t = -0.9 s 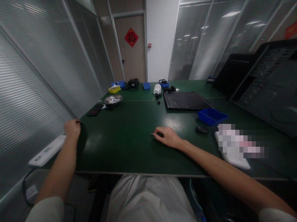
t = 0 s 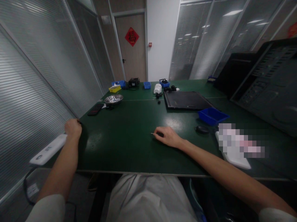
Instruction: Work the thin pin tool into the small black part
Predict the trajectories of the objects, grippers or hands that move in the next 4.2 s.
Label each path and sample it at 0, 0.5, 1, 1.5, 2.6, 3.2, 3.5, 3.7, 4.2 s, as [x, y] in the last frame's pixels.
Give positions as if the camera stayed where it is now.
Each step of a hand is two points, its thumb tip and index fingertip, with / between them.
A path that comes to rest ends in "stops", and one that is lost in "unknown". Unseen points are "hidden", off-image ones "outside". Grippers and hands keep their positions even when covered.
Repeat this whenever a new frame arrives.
small black part: hidden hidden hidden hidden [145, 133] [150, 135] stops
left hand: [79, 123]/[79, 122] [79, 123]/[80, 121] [79, 123]/[79, 122] [79, 124]/[78, 123] [142, 133]/[143, 133] [148, 137]/[151, 134] [148, 136]/[150, 134] [148, 137]/[150, 135] [149, 137]/[151, 136]

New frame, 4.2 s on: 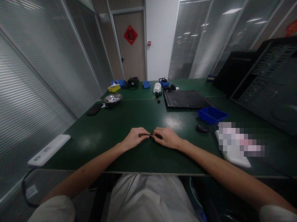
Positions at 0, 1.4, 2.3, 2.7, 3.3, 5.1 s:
small black part: [150, 136] [149, 135] [87, 122] hidden hidden hidden
left hand: [149, 137]/[151, 136] [148, 138]/[151, 133] [86, 123]/[85, 122] [79, 122]/[78, 122] [78, 123]/[76, 122] [76, 123]/[76, 124]

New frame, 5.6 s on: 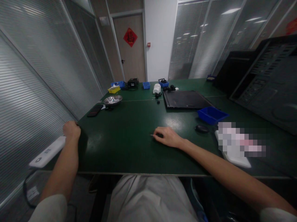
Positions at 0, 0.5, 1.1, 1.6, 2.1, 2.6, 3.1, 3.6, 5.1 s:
small black part: hidden hidden [143, 131] [149, 135] [150, 135] [150, 135] [151, 136] [151, 135] [86, 123]
left hand: [78, 126]/[79, 126] [77, 126]/[78, 127] [141, 132]/[143, 130] [147, 136]/[151, 130] [148, 136]/[150, 134] [148, 135]/[151, 134] [150, 137]/[152, 135] [150, 136]/[151, 135] [87, 124]/[88, 123]

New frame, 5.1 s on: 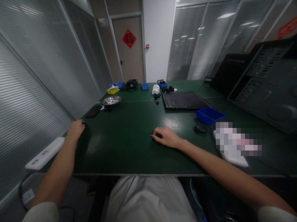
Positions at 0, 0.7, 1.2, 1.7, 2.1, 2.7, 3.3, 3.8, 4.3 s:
small black part: [85, 124] hidden hidden hidden hidden [127, 125] [149, 137] stops
left hand: [86, 124]/[87, 123] [80, 124]/[79, 123] [79, 124]/[79, 124] [80, 125]/[79, 124] [79, 125]/[79, 124] [126, 126]/[127, 126] [147, 138]/[150, 132] [147, 138]/[150, 137] [148, 138]/[150, 137]

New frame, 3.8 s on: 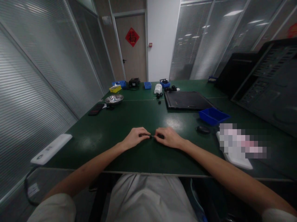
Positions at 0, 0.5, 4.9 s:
left hand: [149, 137]/[151, 136] [150, 138]/[152, 136] [83, 122]/[82, 122]

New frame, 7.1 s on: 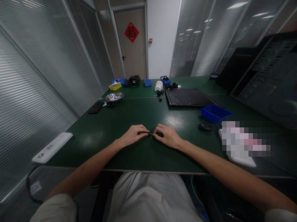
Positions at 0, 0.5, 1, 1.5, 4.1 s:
left hand: [148, 135]/[151, 133] [148, 135]/[151, 133] [149, 135]/[152, 134] [150, 135]/[153, 135] [78, 122]/[77, 121]

